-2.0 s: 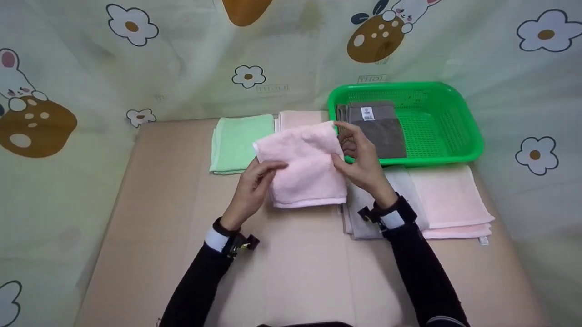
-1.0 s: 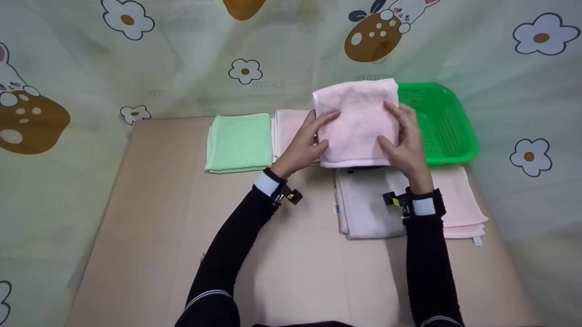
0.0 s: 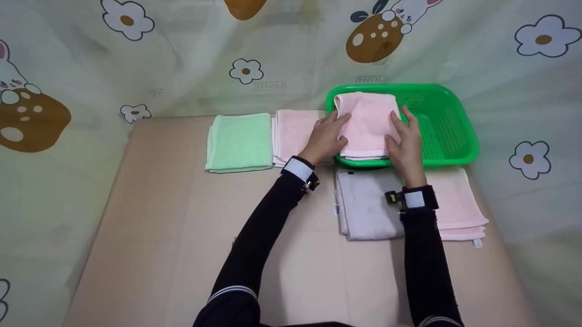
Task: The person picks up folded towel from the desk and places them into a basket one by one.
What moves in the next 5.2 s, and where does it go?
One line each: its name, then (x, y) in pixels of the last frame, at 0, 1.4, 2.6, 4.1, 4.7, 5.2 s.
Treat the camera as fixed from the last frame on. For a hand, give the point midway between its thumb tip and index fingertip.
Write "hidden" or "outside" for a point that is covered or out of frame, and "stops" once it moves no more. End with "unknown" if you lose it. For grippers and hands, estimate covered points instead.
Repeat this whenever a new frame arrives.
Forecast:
left hand: (344, 128) (353, 138) (353, 139) (341, 150) (339, 157) (339, 158)
right hand: (386, 127) (386, 137) stops

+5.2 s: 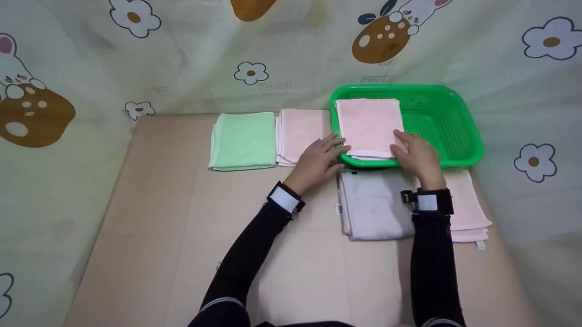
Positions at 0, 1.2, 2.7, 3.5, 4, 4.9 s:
left hand: (344, 159) (341, 159) (344, 197) (346, 208) (345, 211) (347, 216)
right hand: (390, 141) (390, 142) (407, 190) (400, 199) (399, 198) (394, 203)

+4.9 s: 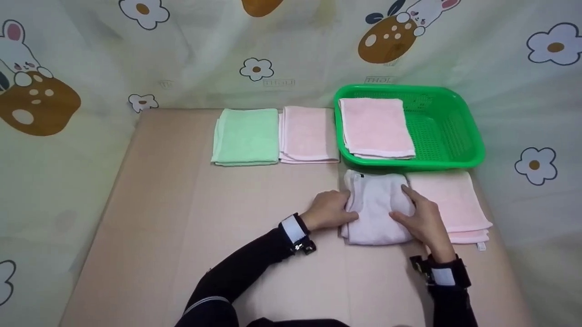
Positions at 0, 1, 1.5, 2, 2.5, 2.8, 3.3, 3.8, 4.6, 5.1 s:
light grey folded towel: (377, 208) (450, 133) (447, 125) (436, 134) (432, 136) (431, 139) (428, 138) (429, 137) (438, 135) (438, 135)
left hand: (348, 215) (410, 141) (415, 130) (408, 133) (408, 148) (409, 145) (402, 152) (402, 153) (387, 143) (249, 124)
right hand: (395, 203) (477, 129) (471, 125) (453, 134) (447, 138) (437, 147) (436, 147) (433, 156) (427, 135) (417, 139)

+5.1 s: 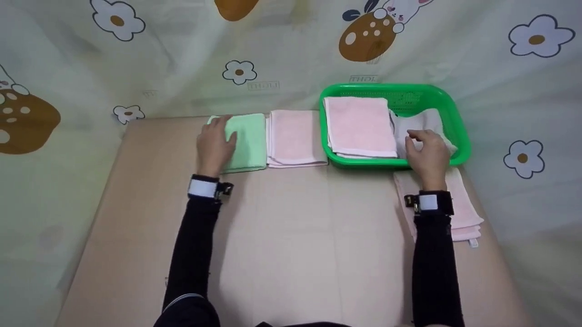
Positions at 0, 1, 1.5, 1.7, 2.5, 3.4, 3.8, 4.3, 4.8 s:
light green folded towel: (238, 143) (236, 164) (251, 197) (266, 200) (327, 205) (326, 203) (327, 204) (327, 203) (328, 199)
left hand: (234, 129) (216, 174) (231, 207) (249, 210) (307, 207) (299, 199) (299, 216) (301, 215) (298, 210)
right hand: (405, 136) (404, 141) (406, 141) (404, 141) (404, 141) (357, 201) (348, 215) (347, 214) (353, 211)

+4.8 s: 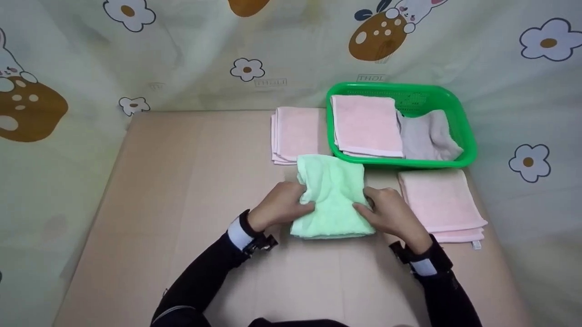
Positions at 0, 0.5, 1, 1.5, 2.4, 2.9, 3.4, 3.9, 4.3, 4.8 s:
light green folded towel: (333, 197) (356, 169) (393, 131) (430, 118) (431, 131) (428, 132) stops
left hand: (303, 207) (322, 180) (362, 146) (401, 132) (415, 139) (401, 150) (408, 147) stops
right hand: (357, 209) (385, 186) (423, 145) (461, 125) (453, 132) (444, 142) (441, 139) stops

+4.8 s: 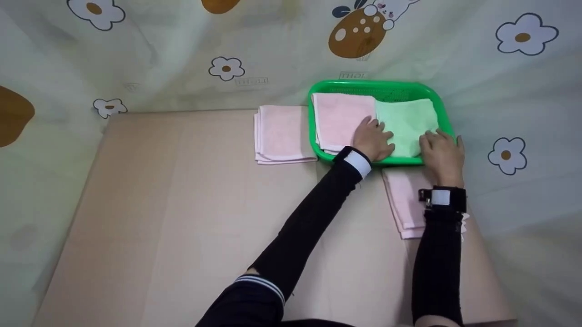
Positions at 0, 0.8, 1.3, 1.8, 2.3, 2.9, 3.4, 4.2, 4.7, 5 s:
pink folded towel: (284, 134) (284, 134) (286, 134) (282, 140) (282, 169) (287, 192) (287, 193) (292, 178) (344, 135) (376, 124)
left hand: (390, 141) (280, 111) (257, 141) (258, 153) (255, 183) (261, 204) (260, 208) (265, 194) (319, 153) (351, 141)
right hand: (420, 137) (367, 131) (347, 140) unknown

